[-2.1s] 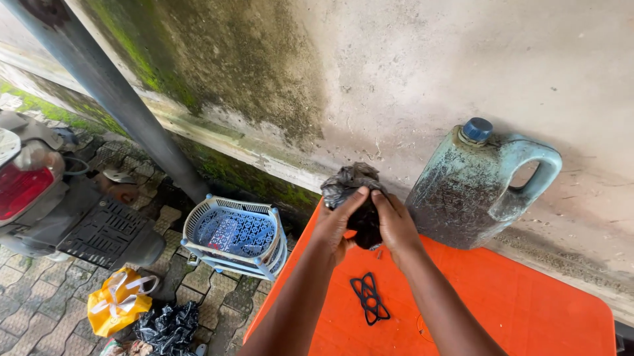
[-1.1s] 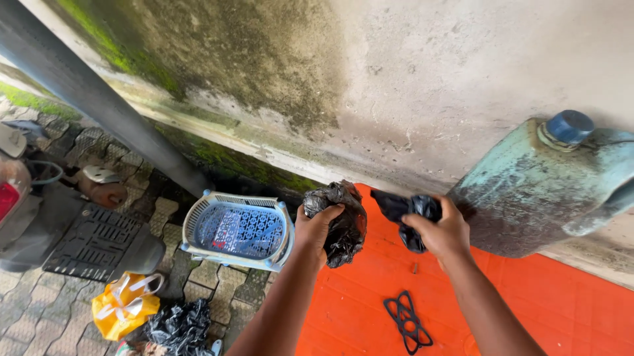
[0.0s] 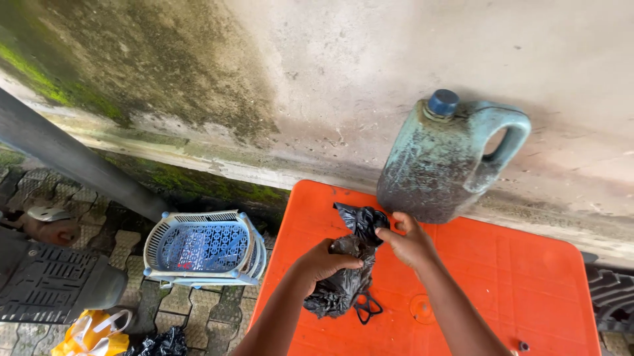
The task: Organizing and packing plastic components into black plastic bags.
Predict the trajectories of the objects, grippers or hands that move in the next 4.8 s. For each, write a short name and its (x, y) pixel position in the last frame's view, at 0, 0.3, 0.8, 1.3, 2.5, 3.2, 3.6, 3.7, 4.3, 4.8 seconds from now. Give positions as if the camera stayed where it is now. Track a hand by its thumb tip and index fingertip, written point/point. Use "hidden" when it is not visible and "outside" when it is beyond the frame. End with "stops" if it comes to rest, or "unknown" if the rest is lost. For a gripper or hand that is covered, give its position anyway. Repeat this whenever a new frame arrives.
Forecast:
plain black plastic bag with parts: (339, 279) (377, 290) (408, 285) (445, 302) (450, 312) (449, 299) (443, 301) (446, 295) (454, 300) (449, 307)
left hand: (361, 264)/(348, 248) (397, 264)/(395, 263) (392, 248)/(397, 265) (429, 298)/(416, 281) (429, 280)/(432, 261) (437, 269)/(423, 274) (448, 289)/(428, 286) (439, 285)/(424, 265) (459, 270)/(440, 262) (432, 256)/(436, 239)
right hand: (378, 230)/(398, 213) (404, 246)/(397, 260) (403, 287)/(398, 262) (467, 287)/(454, 294) (454, 300)/(458, 296) (464, 295)/(464, 286) (467, 290)/(471, 277) (464, 295)/(466, 284) (472, 298)/(478, 275) (465, 285)/(466, 280)

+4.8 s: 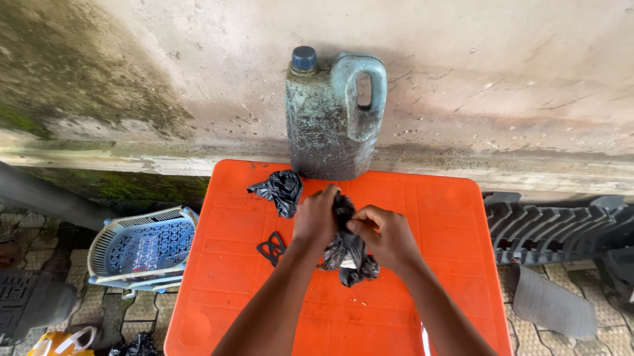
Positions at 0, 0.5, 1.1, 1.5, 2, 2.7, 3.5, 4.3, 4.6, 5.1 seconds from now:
plain black plastic bag with parts: (348, 247) (353, 230) (359, 236) (358, 236) (317, 246) stops
black plastic bag with white stripes: (139, 346) (139, 346) (139, 346) (139, 346) (139, 346) (139, 346) (139, 346) (139, 346) (139, 346) outside
left hand: (332, 206)/(336, 190) (307, 201)/(319, 187) (318, 224)/(322, 205) (293, 227)/(294, 213) (272, 202)/(269, 181) outside outside outside outside outside
right hand: (352, 223)/(356, 220) (386, 211)/(384, 216) (415, 212)/(412, 200) (423, 213)/(422, 202) (326, 190)/(317, 174) outside outside outside outside outside

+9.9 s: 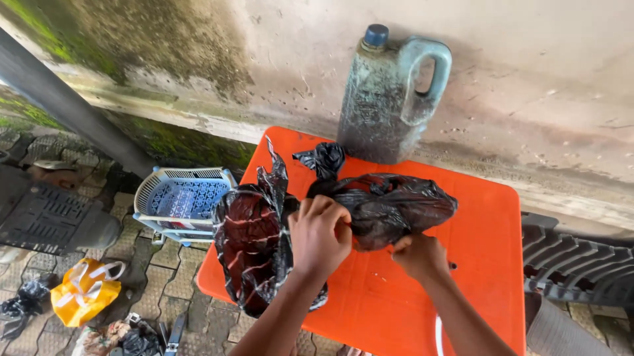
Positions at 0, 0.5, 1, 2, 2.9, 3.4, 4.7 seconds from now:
plain black plastic bag with parts: (391, 206) (391, 206) (391, 206) (379, 210) (399, 207) (403, 184) (406, 225)
black plastic bag with white stripes: (258, 242) (264, 260) (268, 243) (259, 235) stops
left hand: (338, 226)/(342, 222) (283, 227)/(295, 215) (278, 212)/(304, 191) (313, 191)/(329, 167) (381, 179)/(386, 178) (379, 157)/(381, 151) (358, 208)/(358, 207)
right hand: (396, 255)/(398, 253) (364, 265)/(364, 259) (316, 244)/(313, 238) (354, 179)/(354, 181) (432, 167)/(425, 182) (425, 191)/(444, 173) (434, 220)/(427, 231)

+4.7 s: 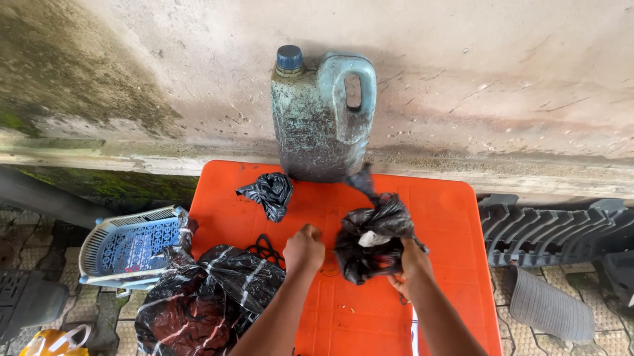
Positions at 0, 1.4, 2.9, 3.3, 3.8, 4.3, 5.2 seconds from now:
plain black plastic bag with parts: (374, 239) (395, 232) (409, 237) (408, 233) (421, 243) (420, 250) (423, 252)
left hand: (319, 237)/(320, 234) (339, 245)/(338, 228) (328, 248)/(326, 231) (303, 247)/(298, 244) (343, 251)/(330, 214) (348, 232)/(346, 229) (327, 235)/(326, 227)
right hand: (400, 235)/(394, 247) (410, 248)/(408, 260) (353, 248)/(354, 243) (394, 238)/(391, 242) (372, 224)/(376, 222) (383, 232)/(378, 232) (356, 278)/(341, 252)

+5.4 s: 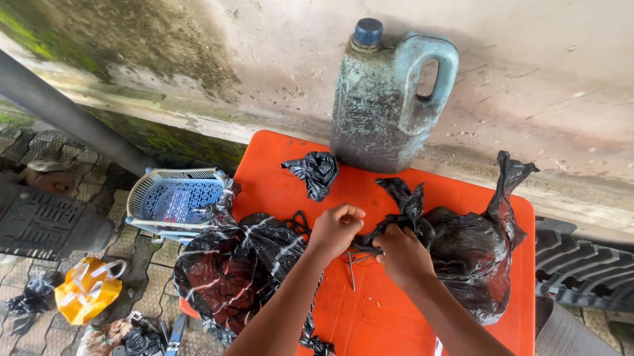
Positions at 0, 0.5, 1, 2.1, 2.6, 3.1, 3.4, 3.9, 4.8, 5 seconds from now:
plain black plastic bag with parts: (464, 257) (463, 266) (450, 285) (461, 307) (454, 300) (449, 292) (443, 292) (454, 294) (468, 288) (468, 288)
bunch of thin metal nails: hidden hidden hidden hidden hidden (385, 222) (378, 224) (362, 219) (318, 230) (320, 238)
left hand: (358, 223)/(360, 216) (389, 232)/(389, 223) (403, 255)/(402, 250) (437, 262)/(428, 245) (422, 238)/(414, 243) (391, 222)/(394, 221) (386, 220)/(391, 221) (354, 212)/(362, 213) (323, 216)/(322, 219) (326, 223)/(325, 227)
right hand: (380, 262)/(376, 244) (411, 229)/(411, 221) (448, 228)/(447, 225) (425, 245)/(425, 217) (425, 253)/(437, 233) (445, 242)/(450, 241) (464, 239)/(467, 243) (475, 241)/(481, 245) (365, 262)/(363, 247) (365, 264)/(368, 254)

